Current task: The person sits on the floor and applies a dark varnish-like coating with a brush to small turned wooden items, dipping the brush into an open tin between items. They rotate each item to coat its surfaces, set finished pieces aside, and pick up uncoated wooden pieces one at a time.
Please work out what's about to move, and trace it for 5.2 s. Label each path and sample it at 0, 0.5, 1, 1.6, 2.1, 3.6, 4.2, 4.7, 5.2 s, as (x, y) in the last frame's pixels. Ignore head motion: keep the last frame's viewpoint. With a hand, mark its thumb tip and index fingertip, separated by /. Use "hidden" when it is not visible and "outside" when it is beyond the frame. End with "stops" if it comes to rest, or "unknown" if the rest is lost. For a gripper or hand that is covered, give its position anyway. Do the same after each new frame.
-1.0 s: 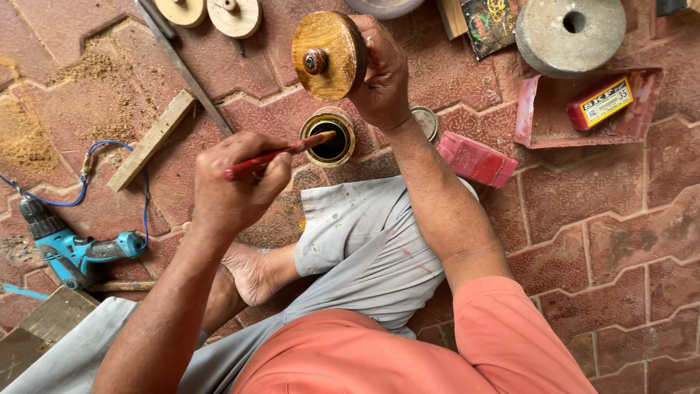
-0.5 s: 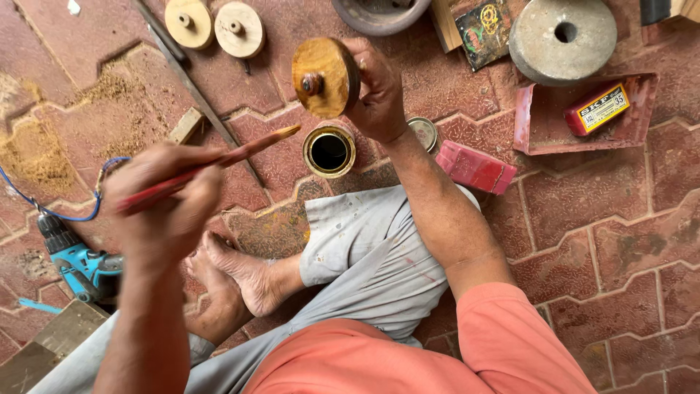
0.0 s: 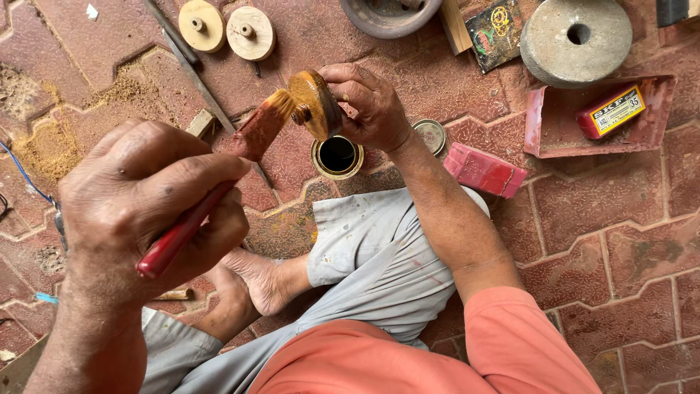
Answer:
red-handled paintbrush: (224, 180) (237, 184) (250, 183) (255, 187) (283, 204) (235, 159) (285, 216) (146, 98) (205, 123)
varnished wooden disc with knob: (314, 105) (312, 107) (315, 105) (310, 107) (310, 103) (307, 99) (307, 95) (310, 109) (347, 71)
left hand: (230, 192)/(242, 165) (254, 203)/(262, 171) (265, 207)/(270, 178) (258, 202)/(265, 176) (286, 229)/(294, 207) (240, 187)/(244, 159) (280, 228)/(297, 201) (163, 106)/(173, 87) (187, 124)/(192, 120)
right hand: (319, 115)/(329, 95) (321, 111)/(326, 96) (321, 111)/(327, 93) (325, 109)/(326, 100) (322, 107)/(327, 94) (318, 101)/(318, 90) (320, 97)/(323, 88) (321, 109)/(329, 101) (347, 79)/(364, 60)

